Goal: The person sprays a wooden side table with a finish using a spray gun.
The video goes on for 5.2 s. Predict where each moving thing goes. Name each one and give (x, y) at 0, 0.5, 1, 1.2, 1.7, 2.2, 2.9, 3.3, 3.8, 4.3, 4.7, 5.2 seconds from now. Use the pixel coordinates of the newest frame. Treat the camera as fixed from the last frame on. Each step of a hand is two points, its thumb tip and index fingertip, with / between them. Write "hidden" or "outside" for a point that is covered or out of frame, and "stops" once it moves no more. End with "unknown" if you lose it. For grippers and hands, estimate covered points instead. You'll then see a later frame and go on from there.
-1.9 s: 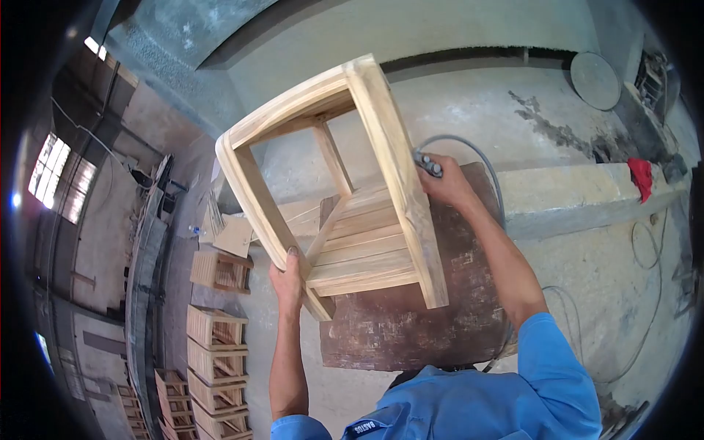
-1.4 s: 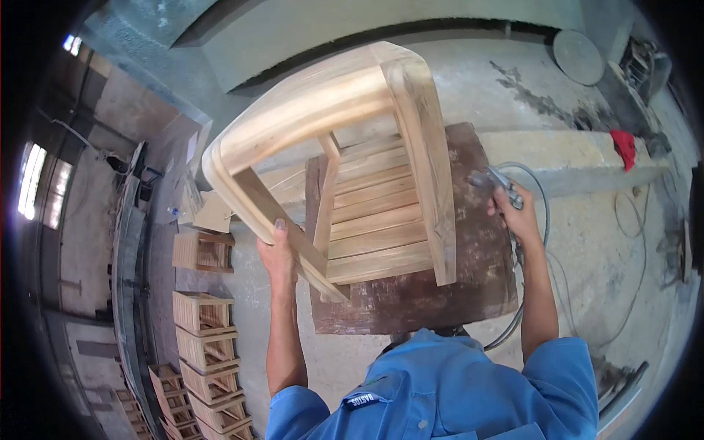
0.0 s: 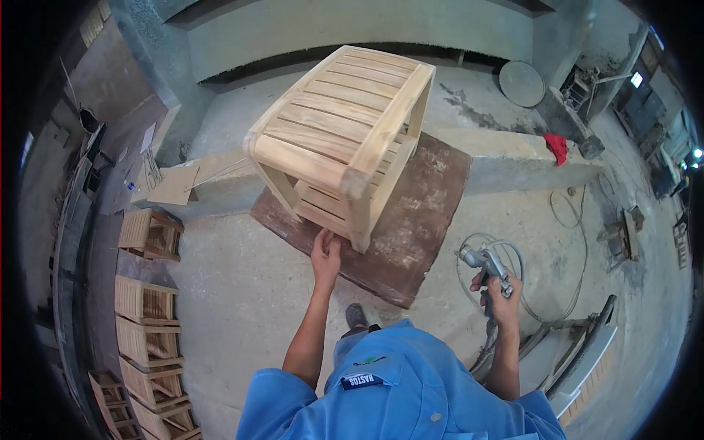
slatted wooden side table: (341, 143) (349, 132) (352, 118) (346, 113) (337, 98) (340, 98) (349, 111) (347, 123) (354, 123) (354, 123) (358, 124) (363, 123)
metal spray gun with hose: (487, 265) (507, 273) (482, 210) (488, 164) (371, 109) (486, 108) (435, 181) (394, 208) (450, 200) (451, 192) (436, 199) (450, 157)
brown square turntable board: (368, 209) (367, 204) (374, 200) (370, 193) (380, 192) stops
left hand: (337, 238)/(324, 228) (323, 196)/(297, 195) (303, 171)/(283, 167) (291, 142)/(277, 140) (276, 115)/(266, 118) (272, 115)/(266, 118) (288, 153)/(280, 157) (301, 185)/(292, 185) (243, 105)/(221, 99) (306, 111)/(287, 95) (300, 109)/(280, 96) (298, 106)/(276, 97)
right hand: (494, 276)/(483, 262) (515, 284)/(503, 263) (482, 220)/(476, 204) (482, 172)/(484, 160) (371, 119)/(370, 101) (485, 108)/(485, 105) (432, 184)/(432, 182) (391, 214)/(391, 203) (445, 203)/(445, 206) (442, 194)/(451, 190) (429, 205)/(437, 195) (443, 161)/(451, 151)

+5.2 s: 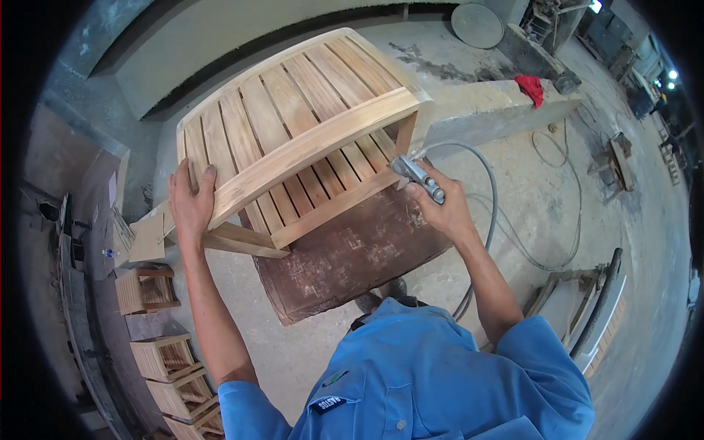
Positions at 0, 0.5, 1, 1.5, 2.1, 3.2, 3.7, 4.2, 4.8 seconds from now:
slatted wooden side table: (300, 143) (306, 146) (296, 146) (291, 150) (293, 152) (296, 154) (312, 150) (319, 140) (319, 130)
metal spray gun with hose: (417, 177) (442, 193) (402, 192) (396, 219) (361, 190) (349, 218) (372, 255) (415, 261) (501, 276)
brown square turntable board: (347, 225) (347, 225) (347, 225) (347, 225) (347, 225) (347, 225) (362, 215) (366, 208) (361, 209)
left hand: (210, 168)/(185, 161) (206, 171)/(179, 166) (204, 177)/(180, 172) (206, 180)/(181, 177) (205, 181)/(182, 177) (211, 175)/(198, 169) (216, 170)/(201, 168) (214, 163)/(204, 155) (204, 187)/(191, 191)
right hand: (408, 188)/(416, 165) (433, 206)/(437, 184) (396, 206)/(398, 180) (389, 233)/(391, 207) (351, 202)/(356, 178) (347, 236)/(343, 213) (373, 274)/(364, 248) (412, 272)/(410, 254) (499, 287)/(497, 268)

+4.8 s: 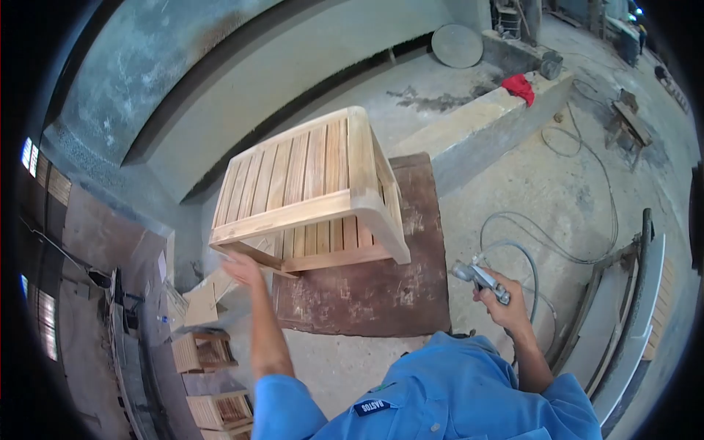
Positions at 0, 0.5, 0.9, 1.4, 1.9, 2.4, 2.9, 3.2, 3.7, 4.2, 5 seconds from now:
slatted wooden side table: (311, 192) (314, 203) (327, 210) (326, 214) stops
metal spray gun with hose: (482, 279) (496, 314) (457, 318) (397, 211) (343, 183) (300, 178) (299, 115) (256, 130) (469, 200) (469, 290) (396, 273)
brown square turntable board: (363, 251) (362, 266) (363, 265) (367, 263) (368, 264) stops
left hand: (231, 250)/(223, 255) (378, 293)/(360, 279) (377, 295)/(354, 283) (361, 299)/(335, 291) (353, 308)/(332, 301) (372, 352)/(366, 347) (385, 388)/(389, 389) (379, 395)/(375, 393) outside/(392, 439) (357, 383)/(354, 380) (369, 421)/(367, 418)
right hand: (479, 290)/(479, 273) (508, 342)/(496, 297) (466, 349)/(451, 298) (394, 247)/(384, 198) (335, 201)/(342, 192) (287, 192)/(297, 190) (284, 127)/(303, 117) (242, 141)/(259, 139) (469, 203)/(467, 208) (467, 302)/(467, 280) (384, 284)/(394, 262)

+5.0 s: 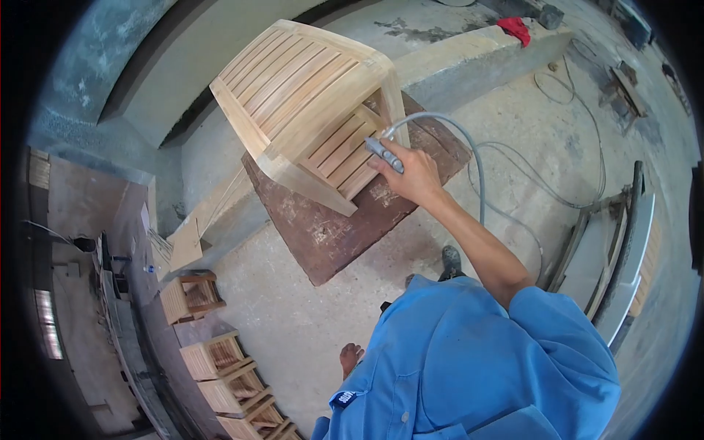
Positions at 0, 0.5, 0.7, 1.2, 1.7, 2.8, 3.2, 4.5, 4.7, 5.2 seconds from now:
slatted wooden side table: (311, 113) (311, 113) (311, 113) (311, 113) (311, 113) (308, 111) (301, 98) (254, 64) (254, 63) (250, 66)
metal spray gun with hose: (384, 153) (345, 164) (356, 167) (425, 152) (455, 199) (452, 173) (470, 111) (353, 146) (400, 122) (320, 149)
left hand: (356, 349)/(354, 346) (331, 343)/(331, 341) (337, 333)/(338, 332) (345, 291)/(344, 291) (360, 313)/(358, 315) (314, 191)/(305, 188) (268, 151)/(266, 152) (208, 70)/(200, 81) stops
right hand: (371, 163)/(382, 143) (335, 172)/(345, 156) (347, 174)/(353, 158) (441, 148)/(417, 157) (451, 195)/(449, 206) (448, 189)/(451, 164) (465, 146)/(475, 98) (342, 170)/(349, 137) (388, 138)/(405, 112) (315, 166)/(323, 138)

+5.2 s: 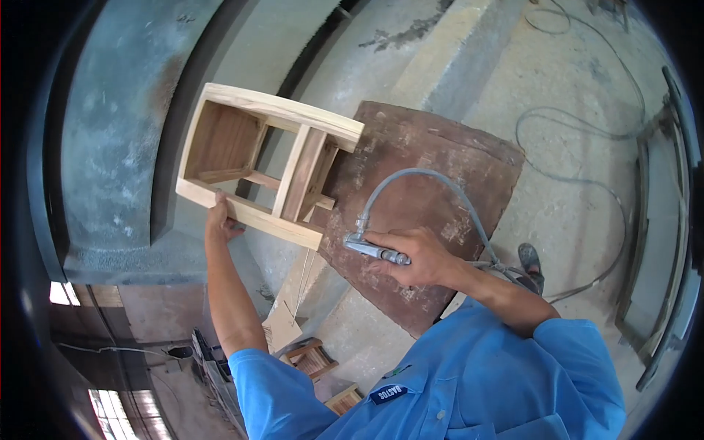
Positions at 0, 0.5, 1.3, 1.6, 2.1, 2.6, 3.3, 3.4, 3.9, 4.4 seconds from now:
slatted wooden side table: (264, 163) (267, 157) (263, 155) (260, 154) (254, 152) (250, 145) (253, 128) (257, 128) (273, 131) (294, 160)
metal spray gun with hose: (374, 249) (396, 203) (358, 171) (358, 168) (334, 189) (367, 163) (392, 120) (379, 94) (341, 74) (478, 120)
brown square turntable board: (412, 209) (412, 209) (412, 209) (412, 209) (412, 209) (404, 203) (403, 197) (398, 199) (405, 204) (425, 215)
left hand: (221, 187)/(228, 200) (239, 188)/(233, 198) (237, 187)/(233, 199) (238, 188)/(234, 199) (240, 187)/(235, 199) (237, 188)/(233, 197) (246, 193)/(240, 198) (250, 197)/(244, 202) (268, 212)/(268, 218) (283, 257)/(294, 252)
right hand: (375, 269)/(372, 234) (394, 219)/(396, 192) (351, 184)/(358, 161) (350, 177)/(359, 160) (326, 196)/(332, 182) (358, 170)/(364, 154) (384, 126)/(390, 118) (370, 99)/(375, 92) (334, 80)/(337, 72) (476, 120)/(479, 131)

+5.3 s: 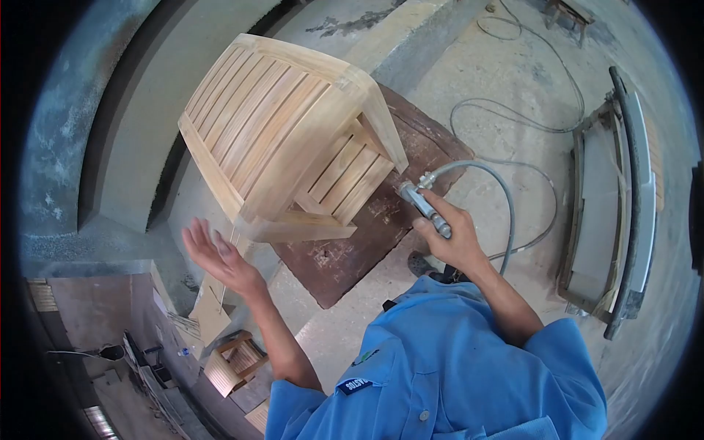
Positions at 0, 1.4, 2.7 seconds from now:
metal spray gun with hose: (424, 207) (396, 178) (369, 204)
left hand: (220, 240)/(186, 227) (291, 166)/(257, 142) (238, 176)/(231, 156)
right hand: (415, 224)/(422, 193) (386, 191)/(396, 166) (363, 217)/(361, 193)

